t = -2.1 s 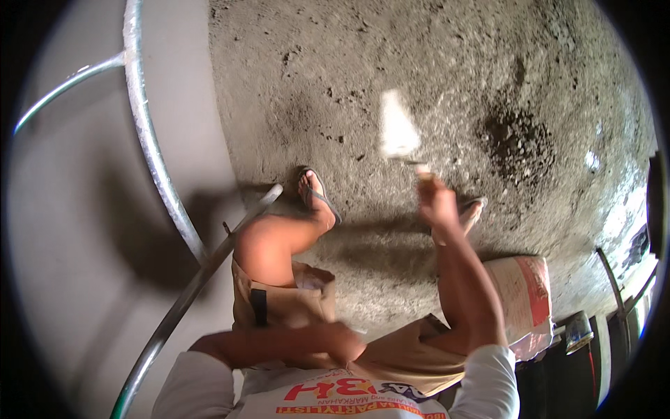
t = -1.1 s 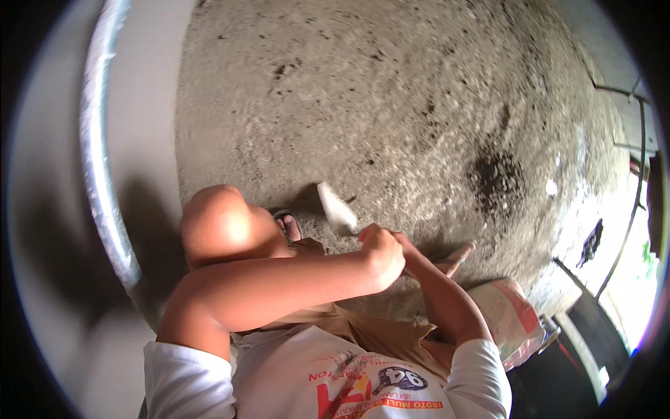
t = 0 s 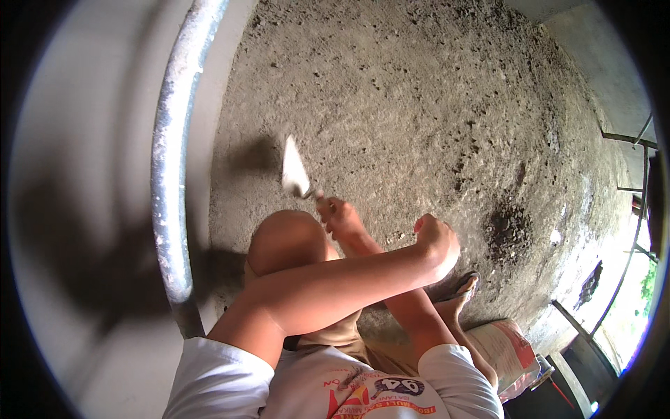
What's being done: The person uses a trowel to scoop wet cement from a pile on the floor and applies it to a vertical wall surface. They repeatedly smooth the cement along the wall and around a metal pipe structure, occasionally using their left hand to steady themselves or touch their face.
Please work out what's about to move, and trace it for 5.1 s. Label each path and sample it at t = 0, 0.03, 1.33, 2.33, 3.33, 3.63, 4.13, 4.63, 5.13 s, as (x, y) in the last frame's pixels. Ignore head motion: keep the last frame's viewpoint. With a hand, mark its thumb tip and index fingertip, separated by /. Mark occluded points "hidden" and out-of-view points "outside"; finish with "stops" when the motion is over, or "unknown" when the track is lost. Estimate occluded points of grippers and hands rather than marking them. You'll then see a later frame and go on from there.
pointed trowel with wooden handle: (312, 194) (305, 197) (352, 70) (254, 74) (256, 27) (286, 18) (255, 95) (393, 38) (338, 16)
left hand: (430, 261)/(432, 247) (429, 260)/(432, 246) (480, 161)/(466, 109) (305, 136)/(297, 139) (289, 106)/(297, 117) (289, 129)/(286, 140) (290, 137)/(299, 139) (297, 123)/(287, 132) (399, 177)/(373, 148)
right hand: (317, 205)/(321, 207) (317, 204)/(321, 206) (353, 84)/(345, 90) (249, 81)/(247, 93) (259, 27)/(258, 40) (283, 21)/(279, 33) (263, 91)/(265, 106) (383, 40)/(376, 49) (335, 18)/(336, 31)

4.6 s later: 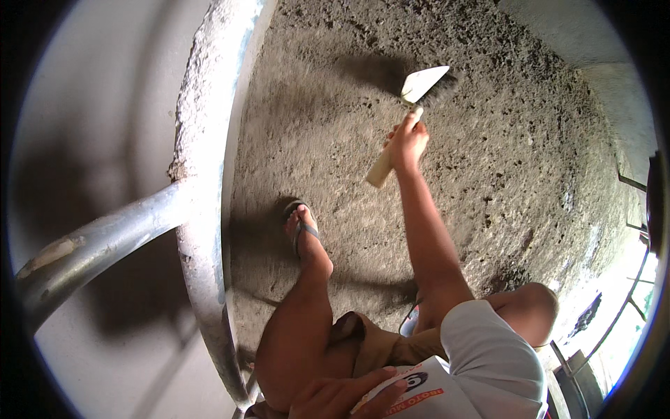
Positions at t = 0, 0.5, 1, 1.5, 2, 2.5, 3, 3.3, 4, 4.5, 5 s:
pointed trowel with wooden handle: (415, 109) (352, 70) (319, 141) (433, 133) (353, 209) (390, 191) (390, 191) (404, 188) (410, 181) (363, 199) (421, 182)
left hand: (309, 213)/(299, 213) (387, 358)/(373, 323) (417, 386)/(406, 350) (431, 354)/(416, 319) (444, 348)/(434, 316) (430, 356)/(417, 321) (432, 366)/(416, 323) (431, 365)/(417, 322) (423, 378)/(400, 333) (413, 381)/(391, 337) (416, 382)/(395, 337)
right hand: (403, 113)/(394, 121) (349, 74)/(350, 87) (327, 150)/(327, 161) (437, 141)/(431, 147) (365, 214)/(365, 215) (387, 205)/(391, 207) (404, 199)/(403, 194) (407, 198)/(406, 191) (411, 197)/(414, 187) (386, 208)/(392, 203) (413, 191)/(417, 187)

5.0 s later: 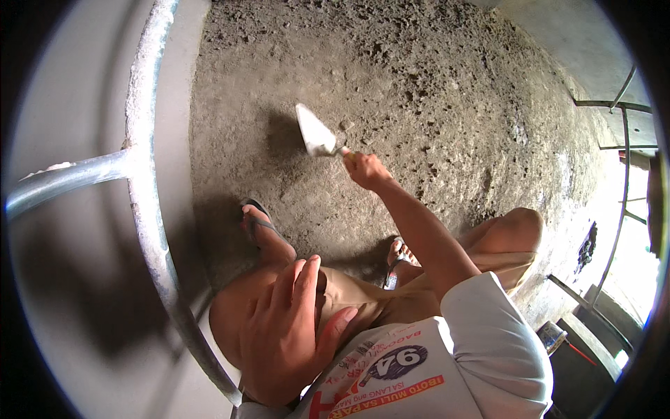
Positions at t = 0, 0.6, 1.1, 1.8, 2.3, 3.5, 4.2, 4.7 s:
pointed trowel with wooden handle: (341, 151) (374, 172) (340, 8) (167, 67) (163, 82) (189, 84) (282, 59) (188, 60)
left hand: (344, 314)/(301, 265) (357, 281)/(318, 237) (347, 83)/(308, 71) (179, 93)/(169, 110) (173, 101)/(161, 114) (199, 94)/(191, 107) (270, 83)/(258, 88) (195, 70)/(189, 84)
right hand: (335, 161)/(339, 157) (372, 176)/(366, 191) (350, 44)/(310, 55) (493, 179)/(492, 172) (482, 164)/(479, 153) (483, 175)/(483, 162) (472, 158)/(471, 144) (486, 181)/(487, 170)

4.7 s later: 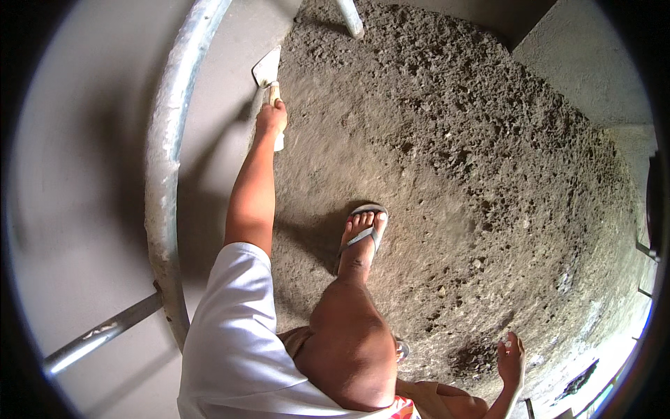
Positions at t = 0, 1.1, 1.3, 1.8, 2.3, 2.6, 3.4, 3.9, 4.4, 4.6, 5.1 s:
pointed trowel with wooden handle: (272, 85) (282, 56) (307, 69) (291, 79) (298, 49) (302, 42) (306, 25) (320, 25) (309, 42) (314, 81) (323, 96)
left hand: (278, 101)/(269, 111) (289, 71)/(280, 83) (308, 89)/(300, 96) (296, 94)/(296, 112) (299, 43)/(302, 62) (305, 38)/(306, 56) (311, 20)/(311, 38) (323, 22)/(322, 42) (303, 54)/(307, 69) (308, 101)/(311, 119) (313, 122)/(306, 131)
right hand: (500, 345)/(510, 333) (494, 323)/(502, 312) (495, 322)/(503, 311) (475, 333)/(484, 325) (479, 323)/(487, 315) (471, 320)/(478, 312) (473, 298)/(480, 287) (467, 305)/(474, 296) (480, 314)/(488, 304) (469, 322)/(478, 313) (467, 324)/(475, 316)

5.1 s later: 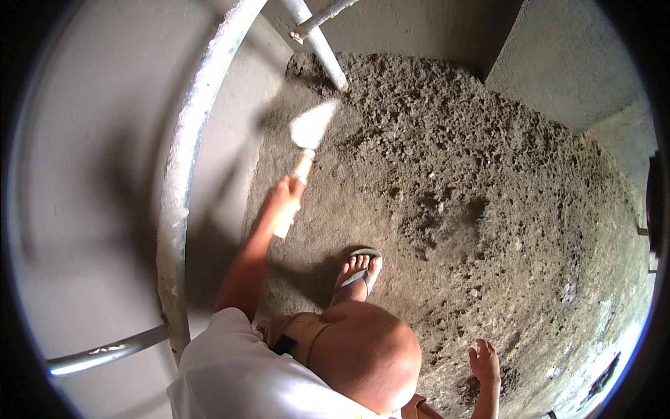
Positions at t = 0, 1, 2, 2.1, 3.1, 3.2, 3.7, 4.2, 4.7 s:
pointed trowel with wooden handle: (308, 153) (295, 87) (308, 114) (309, 117) (298, 79) (299, 79) (320, 79) (329, 158) (375, 90)
left hand: (299, 178)/(294, 187) (296, 104)/(289, 114) (303, 136)/(297, 143) (305, 141)/(300, 149) (302, 85)/(300, 96) (304, 87)/(303, 97) (300, 94)/(292, 90) (337, 189)/(328, 192) (408, 110)/(393, 115)
right hand: (470, 351)/(477, 342) (474, 348)/(481, 339) (473, 342)/(480, 333) (474, 343)/(481, 334) (482, 356)/(489, 349) (486, 357)/(493, 350) (478, 354)/(484, 348) (463, 364)/(468, 359) (468, 368)/(475, 363)

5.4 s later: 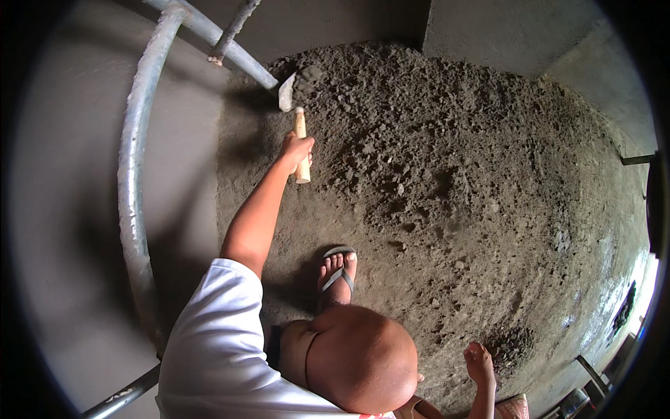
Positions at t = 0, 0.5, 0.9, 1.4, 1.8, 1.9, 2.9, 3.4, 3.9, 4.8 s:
pointed trowel with wooden handle: (298, 110) (333, 90) (306, 80) (303, 89) (331, 108) (347, 121) (299, 82) (328, 84) (350, 85) (303, 180)
left hand: (315, 143)/(306, 139) (352, 126)/(345, 122) (327, 77)/(319, 87) (319, 114)/(317, 115) (335, 149)/(330, 138) (345, 164)/(338, 150) (315, 96)/(308, 100) (333, 106)/(327, 107) (347, 117)/(342, 115) (238, 66)/(247, 67)
right hand: (466, 352)/(471, 344) (478, 344)/(483, 338) (473, 357)/(478, 352) (463, 360)/(469, 354) (464, 352)/(468, 347) (465, 351)/(469, 346) (469, 353)/(474, 346) (463, 357)/(466, 352) (459, 331)/(464, 326) (300, 193)/(302, 198)

